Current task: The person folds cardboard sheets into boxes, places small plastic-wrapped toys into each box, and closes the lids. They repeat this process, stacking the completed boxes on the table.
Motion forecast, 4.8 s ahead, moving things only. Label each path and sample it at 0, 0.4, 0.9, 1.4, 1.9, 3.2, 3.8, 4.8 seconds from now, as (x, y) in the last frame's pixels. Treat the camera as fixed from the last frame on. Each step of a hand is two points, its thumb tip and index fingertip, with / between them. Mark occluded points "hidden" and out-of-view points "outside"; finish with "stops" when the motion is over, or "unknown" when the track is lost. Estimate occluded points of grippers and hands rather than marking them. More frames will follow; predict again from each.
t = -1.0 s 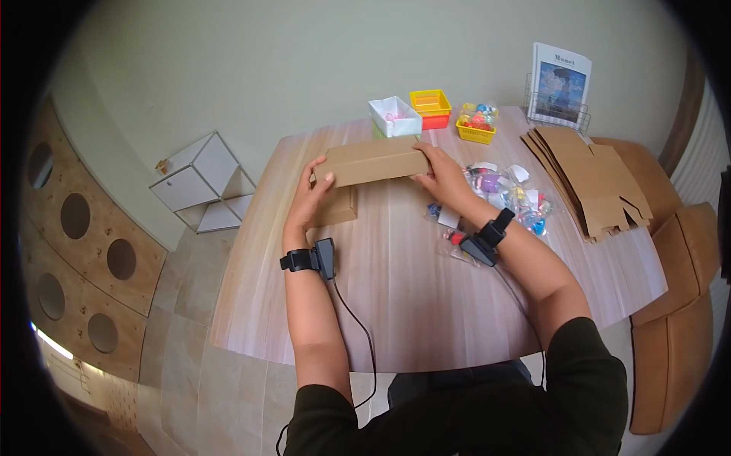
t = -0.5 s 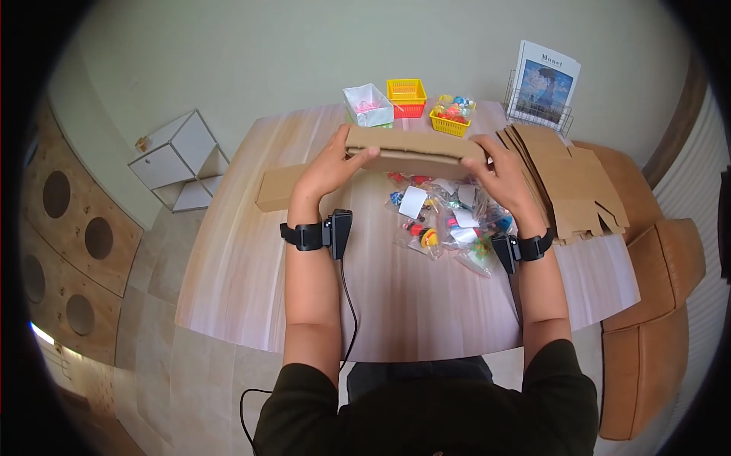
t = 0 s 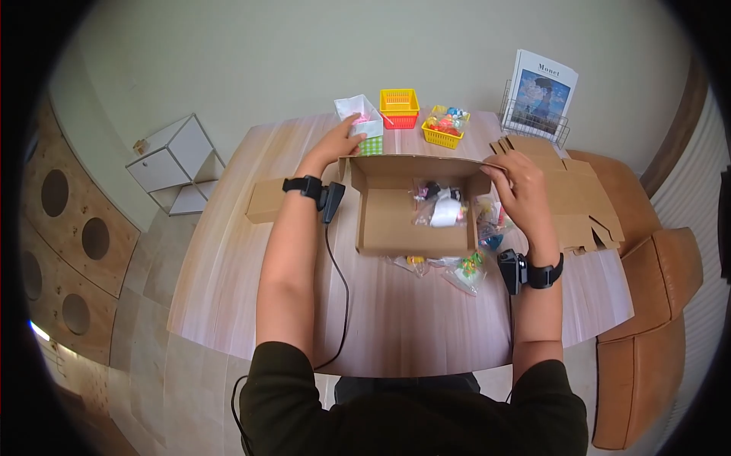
large cardboard box: (416, 205) (454, 162) (466, 129) (463, 131) (460, 129) (444, 147) (511, 124) (566, 168)
green checkered fabric basket: (361, 124) (360, 131) (353, 124) (329, 116) (326, 122) stops
bagged black and white toy: (440, 205) (442, 222) (442, 183) (442, 187) (439, 178) (441, 231) stops
left hand: (366, 133)/(361, 120) (354, 127)/(320, 119) (334, 134)/(327, 118) (321, 120)/(318, 113) (388, 140)/(384, 127) (378, 164)/(374, 139) (343, 153)/(339, 144) (279, 192)/(254, 197)
right hand: (490, 168)/(490, 167) (544, 141)/(546, 147) (562, 135)/(556, 143) (562, 137)/(558, 141) (565, 142)/(564, 139) (493, 159)/(509, 137) (543, 163)/(559, 148) (531, 141)/(530, 122)

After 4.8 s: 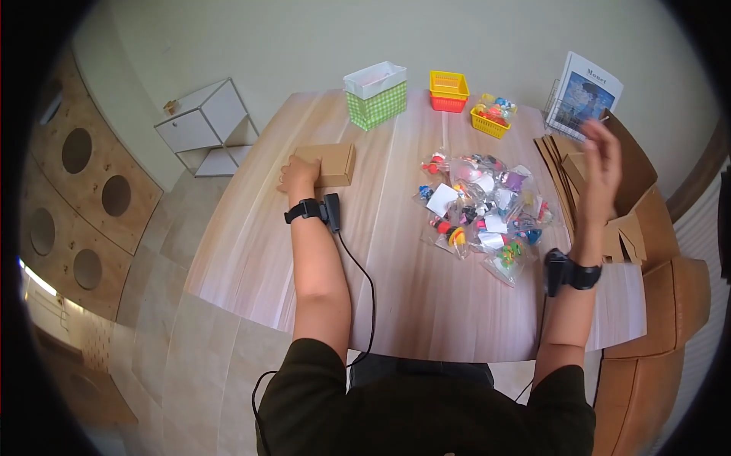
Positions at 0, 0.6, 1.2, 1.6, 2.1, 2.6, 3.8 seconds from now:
small cardboard box: (324, 164) (380, 167) (470, 121) (485, 124) (491, 127) (496, 141) (491, 151)
left hand: (321, 159)/(293, 161) (369, 166)/(343, 156) (421, 116)/(412, 102) (433, 125)/(424, 89) (445, 132)/(426, 81) (456, 162)/(449, 114) (446, 130)/(436, 111)
right hand: (588, 141)/(589, 122) (399, 188)/(404, 171) (517, 142)/(521, 126) (532, 142)/(536, 119) (534, 147)/(544, 115) (513, 170)/(528, 123) (534, 149)/(532, 146)

